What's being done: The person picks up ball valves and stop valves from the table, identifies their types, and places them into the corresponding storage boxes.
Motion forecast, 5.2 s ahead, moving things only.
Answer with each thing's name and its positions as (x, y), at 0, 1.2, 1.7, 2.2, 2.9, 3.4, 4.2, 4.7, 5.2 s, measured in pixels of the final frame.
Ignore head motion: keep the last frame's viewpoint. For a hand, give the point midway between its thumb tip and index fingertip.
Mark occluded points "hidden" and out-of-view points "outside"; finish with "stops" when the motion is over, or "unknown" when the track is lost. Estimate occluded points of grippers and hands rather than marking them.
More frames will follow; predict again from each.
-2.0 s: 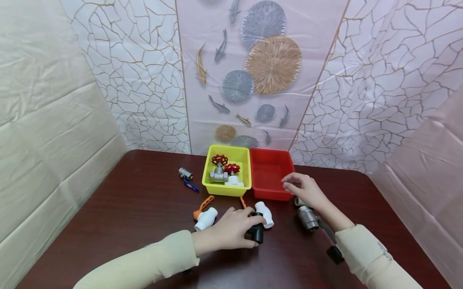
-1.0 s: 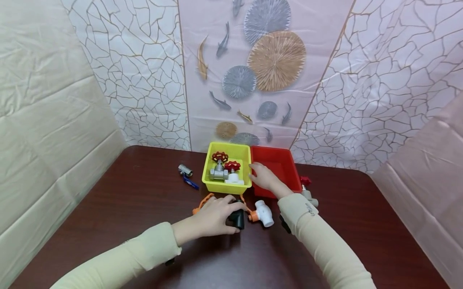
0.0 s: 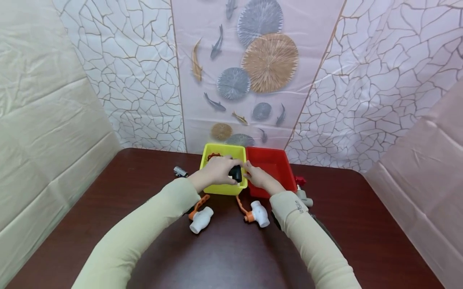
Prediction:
black stop valve with red handle: (235, 172) (237, 154) (238, 159) stops
left hand: (245, 174) (246, 154) (245, 160) (245, 162) (245, 164) (243, 165) (241, 166) (238, 169) (229, 176)

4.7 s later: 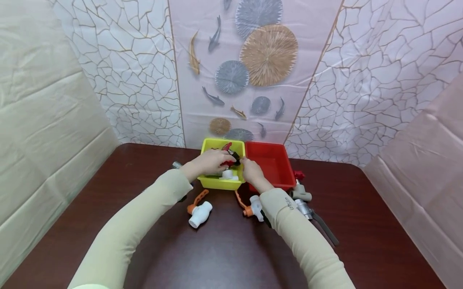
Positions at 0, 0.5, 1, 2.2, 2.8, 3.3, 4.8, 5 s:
gray stop valve with red handle: (300, 190) (300, 190) (300, 190) (300, 190) (299, 190) (297, 189) (305, 173) (303, 171)
left hand: (236, 164) (227, 172) (210, 178) (187, 193) (187, 193) (187, 195) (190, 193) (193, 189)
right hand: (246, 165) (249, 166) (255, 171) (302, 183) (301, 192) (293, 195) (303, 183) (302, 181)

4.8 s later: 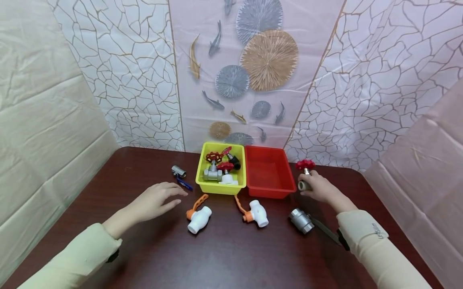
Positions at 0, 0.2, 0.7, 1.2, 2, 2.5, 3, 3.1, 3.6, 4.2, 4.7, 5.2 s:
gray stop valve with red handle: (305, 177) (304, 175) (297, 174) (285, 173) (264, 174) (251, 169) (237, 164) (235, 164) (223, 168) (220, 170) stops
left hand: (189, 197) (192, 194) (198, 181) (201, 169) (202, 167) stops
right hand: (303, 188) (302, 185) (296, 185) (285, 185) (265, 185) (252, 181) (240, 177) (238, 177) (229, 179) (227, 180) (225, 176) (221, 171)

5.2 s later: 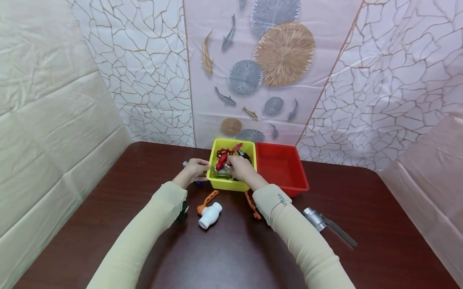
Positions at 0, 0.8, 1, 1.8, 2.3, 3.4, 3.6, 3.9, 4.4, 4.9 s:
left hand: (216, 165) (215, 165) (215, 165) (213, 166) (212, 164) (203, 166) (202, 163) (203, 166) (203, 169) (200, 171)
right hand: (232, 168) (237, 165) (240, 165) (257, 174) (284, 178) (327, 185) (329, 185) (329, 186) (326, 189) (322, 189)

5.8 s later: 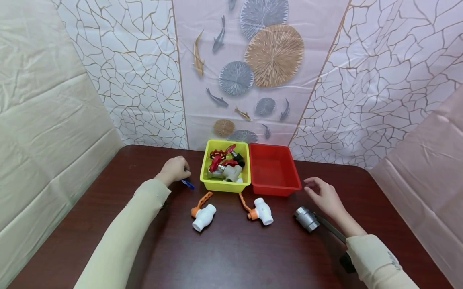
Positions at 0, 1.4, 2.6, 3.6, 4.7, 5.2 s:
small metal ball valve with blue lever: (185, 173) (201, 198) (270, 171) (267, 167) stops
left hand: (193, 172) (207, 201) (275, 172) (274, 167) (273, 170) (266, 174)
right hand: (308, 184) (302, 177) (301, 178) stops

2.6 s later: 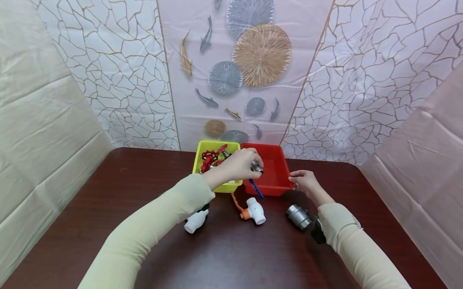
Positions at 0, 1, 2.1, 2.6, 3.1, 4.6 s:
left hand: (266, 171) (265, 166) (265, 169) (258, 173) (259, 174) (256, 172)

